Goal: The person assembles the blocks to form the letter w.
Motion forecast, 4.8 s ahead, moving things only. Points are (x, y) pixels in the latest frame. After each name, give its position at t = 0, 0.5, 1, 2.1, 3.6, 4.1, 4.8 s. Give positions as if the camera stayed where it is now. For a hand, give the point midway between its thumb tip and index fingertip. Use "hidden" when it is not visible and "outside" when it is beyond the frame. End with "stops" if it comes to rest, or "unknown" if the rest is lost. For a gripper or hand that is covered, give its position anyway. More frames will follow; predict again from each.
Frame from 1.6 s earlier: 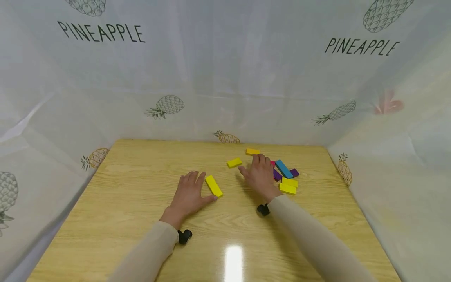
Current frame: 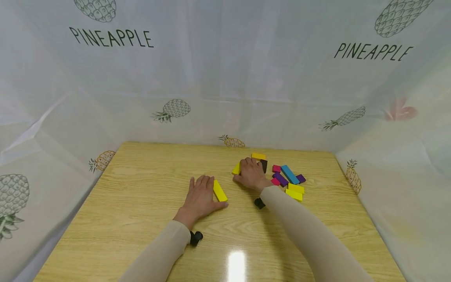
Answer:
long yellow block: (219, 190) (209, 192) (206, 199) (206, 199) (206, 198) (206, 198) hidden
short yellow block: (237, 168) (237, 168) (238, 168) (237, 168) (222, 166) (206, 170) (202, 175)
left hand: (221, 192) (210, 195) (207, 201) (204, 207) stops
right hand: (239, 173) (240, 173) (240, 173) (240, 172) (222, 167) (206, 172) (202, 175)

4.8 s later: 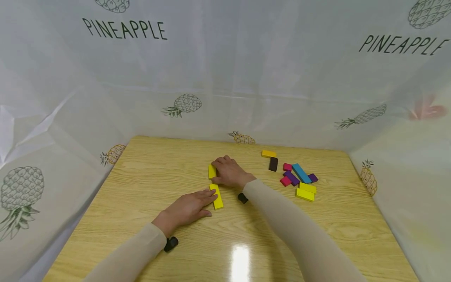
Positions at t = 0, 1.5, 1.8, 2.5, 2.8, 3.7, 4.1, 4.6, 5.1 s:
right hand: (212, 172) (212, 176) (212, 176) (212, 176) (212, 175) (224, 176) (229, 177) (232, 178) (236, 178)

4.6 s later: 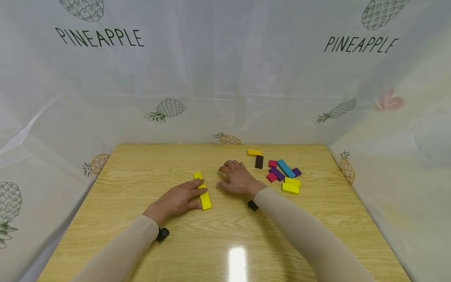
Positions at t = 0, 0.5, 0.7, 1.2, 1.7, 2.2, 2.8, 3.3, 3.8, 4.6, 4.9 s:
pink square block: (271, 177) (271, 177) (271, 177) (271, 177) (271, 176) (269, 177) (264, 180) (253, 184) (232, 195) (218, 208) (216, 209)
right hand: (218, 178) (223, 178) (226, 178) (260, 175) (275, 177) (273, 178) (269, 181) (257, 186) (236, 197) (221, 211) (220, 212)

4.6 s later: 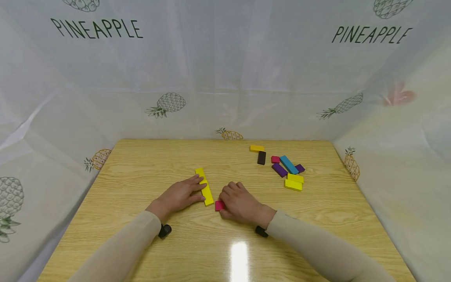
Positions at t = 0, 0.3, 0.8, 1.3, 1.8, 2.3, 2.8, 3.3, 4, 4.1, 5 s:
right hand: (222, 208) (221, 209) (221, 209) (221, 209) (227, 201) (250, 180) (266, 168) (265, 171) (265, 164) stops

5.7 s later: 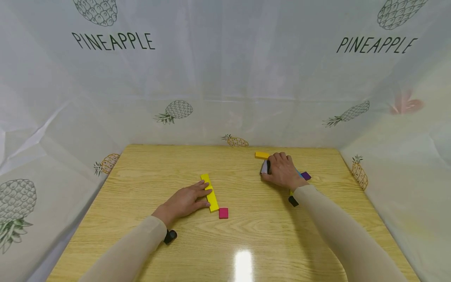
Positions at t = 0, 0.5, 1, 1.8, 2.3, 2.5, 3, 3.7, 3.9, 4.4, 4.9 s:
dark brown block: (266, 168) (264, 168) (262, 170) (251, 182) (240, 193) (237, 198) (236, 200) stops
right hand: (269, 169) (267, 171) (264, 174) (254, 185) (243, 197) (240, 201) (238, 205) (236, 205) (236, 205) (236, 205) (239, 192)

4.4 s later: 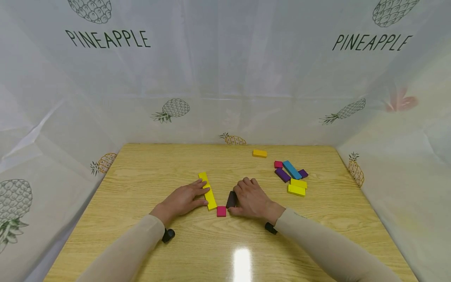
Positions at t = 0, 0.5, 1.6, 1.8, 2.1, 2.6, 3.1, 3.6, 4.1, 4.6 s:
orange-yellow block: (259, 154) (259, 154) (257, 153) (257, 153) (256, 153) (257, 159) (251, 167) (251, 168) (252, 165) (248, 167)
right hand: (233, 203) (236, 190) (264, 154) (265, 155) (266, 156) (265, 166) (256, 172) (253, 168) (255, 167) (252, 170)

